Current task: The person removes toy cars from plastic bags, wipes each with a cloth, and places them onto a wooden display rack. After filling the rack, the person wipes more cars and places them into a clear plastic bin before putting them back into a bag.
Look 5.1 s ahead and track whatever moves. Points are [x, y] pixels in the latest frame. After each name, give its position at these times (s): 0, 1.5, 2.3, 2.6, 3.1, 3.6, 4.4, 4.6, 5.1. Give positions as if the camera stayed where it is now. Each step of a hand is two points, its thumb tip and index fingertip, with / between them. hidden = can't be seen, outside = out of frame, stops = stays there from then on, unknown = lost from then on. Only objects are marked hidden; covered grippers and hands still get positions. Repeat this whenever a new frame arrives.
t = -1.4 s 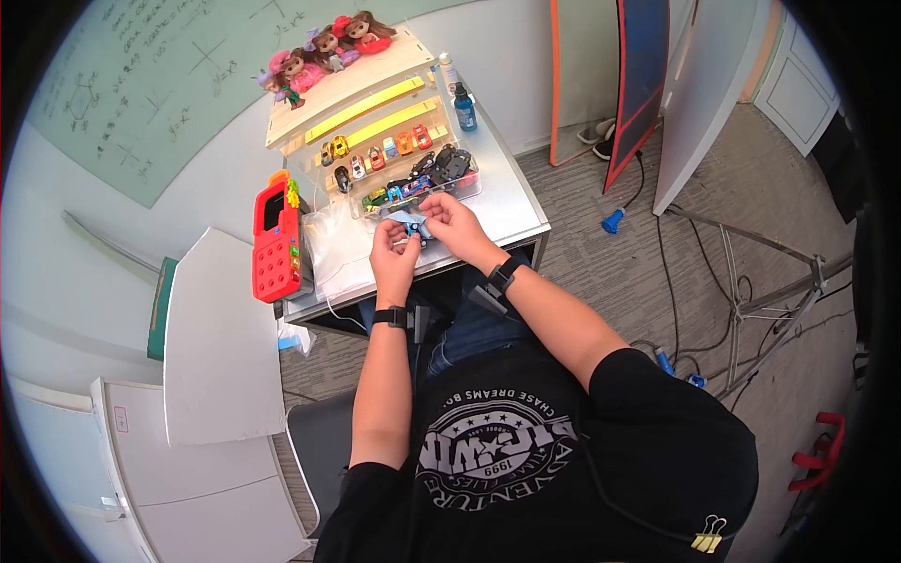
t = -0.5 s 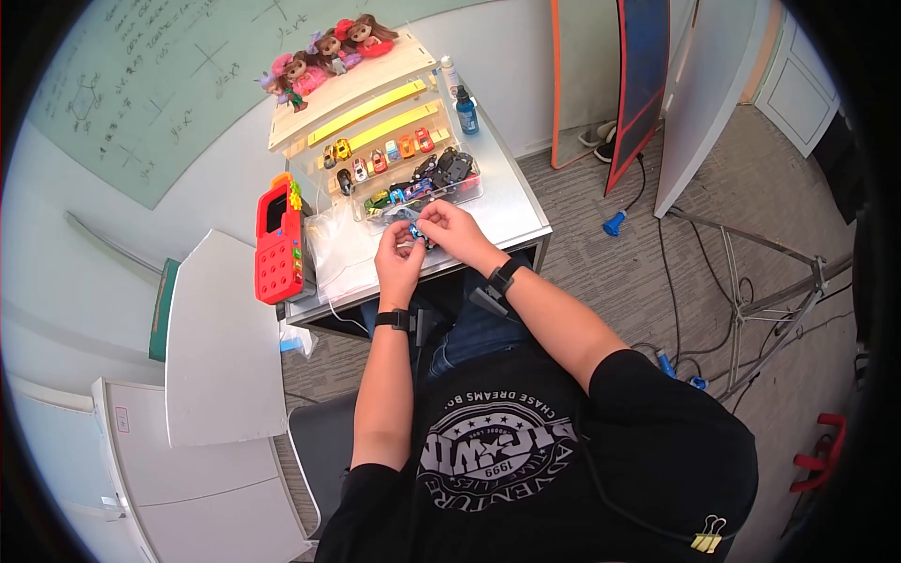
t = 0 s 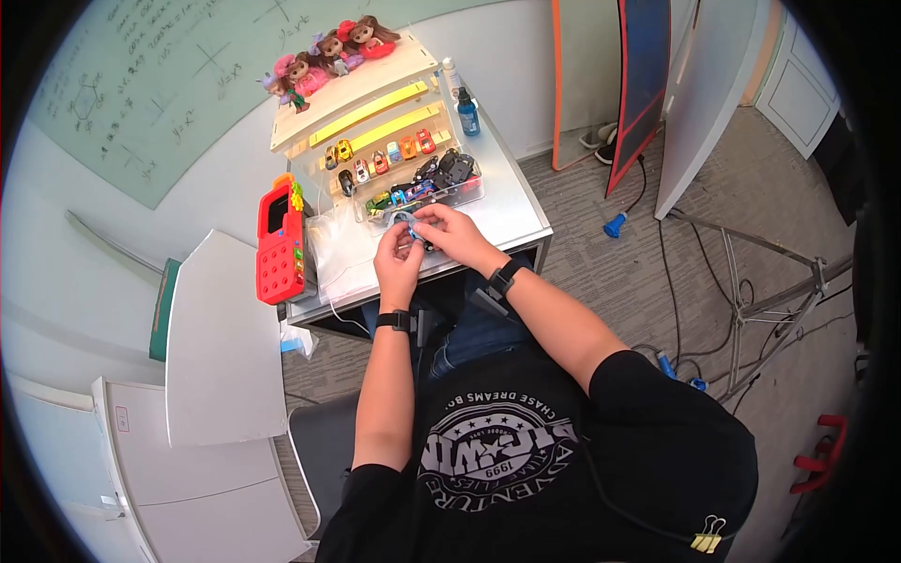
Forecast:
light blue cloth: [403, 218] [401, 218] [420, 206] [415, 208] [407, 215] [413, 218] [405, 213] [404, 210] [419, 215]
right hand: [415, 228]/[416, 219] [419, 228]/[419, 218] [429, 212]/[433, 215] [432, 209]/[425, 209] [424, 221]/[416, 208] [427, 217]/[422, 214] [426, 218]/[421, 207] [423, 223]/[421, 210] [432, 211]/[428, 207]

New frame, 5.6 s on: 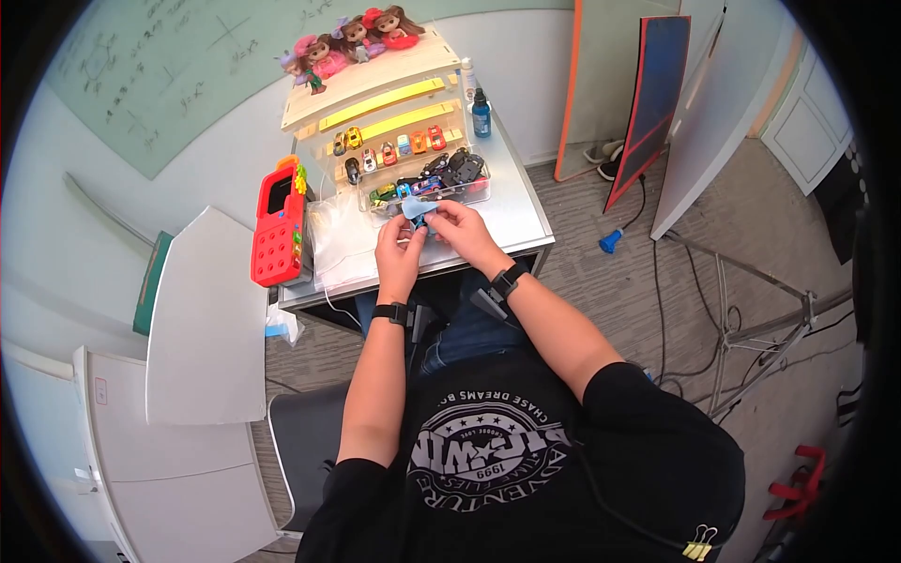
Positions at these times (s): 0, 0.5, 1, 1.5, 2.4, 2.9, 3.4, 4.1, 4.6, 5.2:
light blue cloth: [417, 208] [435, 212] [413, 227] [416, 223] [422, 223] [420, 222] [425, 209] [414, 221] [411, 226] [418, 219]
blue and white toy car: [418, 222] [420, 219] [381, 206] [352, 128] [370, 125] stops
bright blue toy car: [404, 189] [404, 189] [404, 189] [404, 189] [404, 189] [399, 194] [392, 200] [402, 222] [397, 218] [411, 231]
left hand: [423, 230]/[411, 218] [425, 231]/[414, 216] [390, 214]/[380, 204] [357, 132]/[341, 132] [388, 133]/[368, 137] [409, 196]/[384, 197] [400, 209]/[394, 191] [408, 232]/[403, 215] [405, 226]/[399, 216] [423, 238]/[411, 220]
right hand: [430, 216]/[424, 213] [438, 210]/[430, 211] [421, 238]/[415, 231] [426, 232]/[419, 226] [432, 226]/[424, 221] [428, 230]/[421, 224] [435, 215]/[429, 209] [426, 226]/[426, 221] [420, 234]/[419, 226] [421, 228]/[426, 219]

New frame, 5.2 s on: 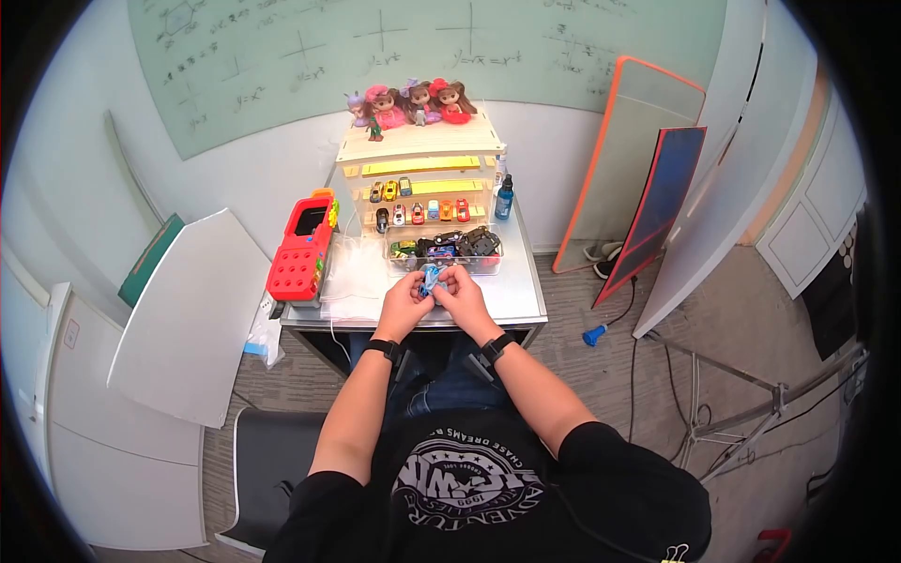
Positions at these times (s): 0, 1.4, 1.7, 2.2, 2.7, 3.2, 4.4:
light blue cloth: [434, 277] [438, 285] [442, 289] [443, 286] [445, 293] [434, 281] [445, 277]
right hand: [435, 286]/[440, 279] [435, 281]/[437, 270] [447, 271]/[447, 267] [444, 275]/[443, 268] [450, 274]/[446, 265] [435, 290]/[432, 271] [442, 281]/[440, 273]

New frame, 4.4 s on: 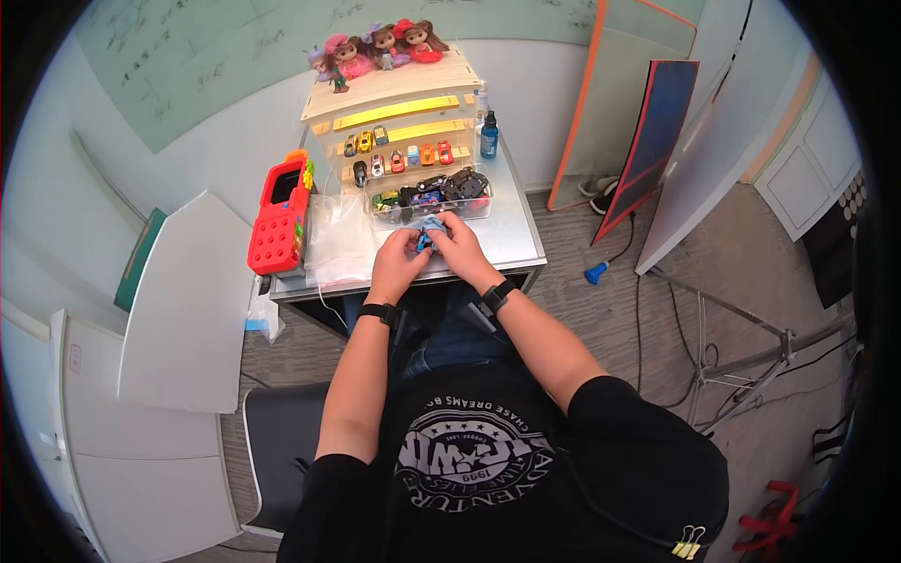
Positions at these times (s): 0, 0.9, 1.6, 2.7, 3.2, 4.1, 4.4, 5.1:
bright blue toy car: [421, 242] [392, 141] hidden [397, 132] stops
white and purple toy car: hidden hidden hidden [423, 206] [411, 222] [422, 238] [409, 225] [421, 241]
left hand: [429, 251]/[417, 236] [394, 155]/[378, 143] [403, 136]/[385, 127] [428, 219]/[417, 225] [419, 234]/[418, 242] [429, 249]/[417, 252] [415, 235]/[411, 238] [427, 248]/[412, 246]

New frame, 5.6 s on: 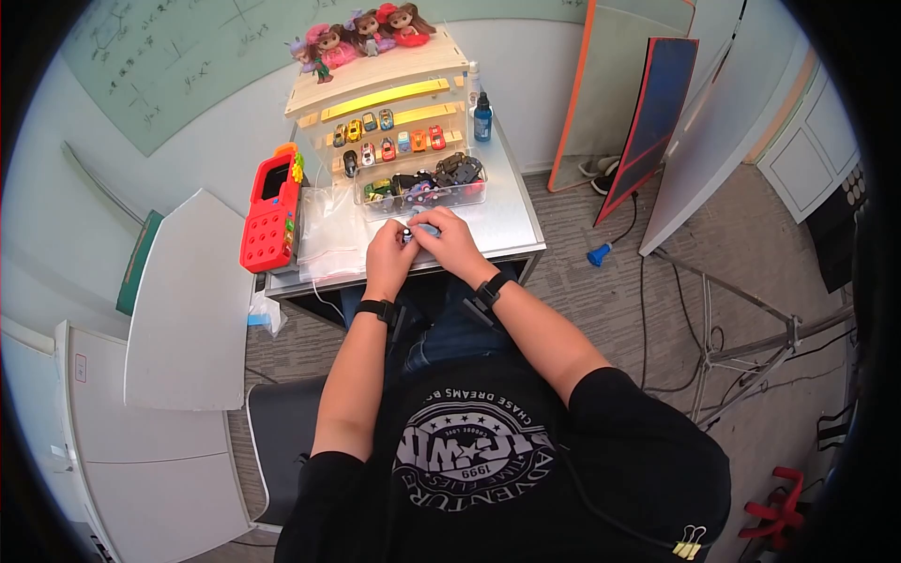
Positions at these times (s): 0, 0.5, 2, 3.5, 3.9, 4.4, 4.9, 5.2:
white and purple toy car: [407, 234] [405, 232] [409, 233] [406, 219] [401, 113] stops
left hand: [417, 238]/[402, 237] [415, 237]/[403, 235] [418, 242]/[410, 227] [409, 228]/[402, 206] [408, 121]/[386, 114] [409, 112]/[389, 111] [411, 123]/[391, 122] [406, 183]/[407, 175]

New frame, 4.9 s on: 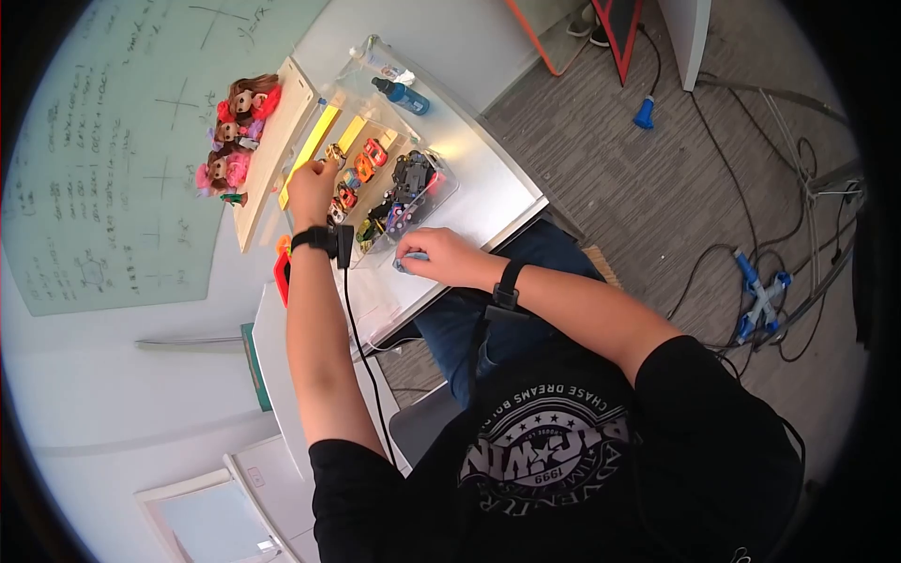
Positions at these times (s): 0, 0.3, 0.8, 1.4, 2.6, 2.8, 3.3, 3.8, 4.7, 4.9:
black and green toy car: hidden [380, 214] [356, 220] [395, 258] [407, 256] [419, 263] [406, 267] [406, 266] [400, 262] [398, 265]
left hand: [338, 164]/[326, 174] [378, 217]/[376, 205] [358, 234]/[349, 230] [407, 267]/[403, 250] [418, 265]/[416, 263] [426, 271]/[416, 261] [411, 271]/[398, 253] [414, 269]/[402, 257] [412, 269]/[397, 262] [412, 270]/[395, 264]

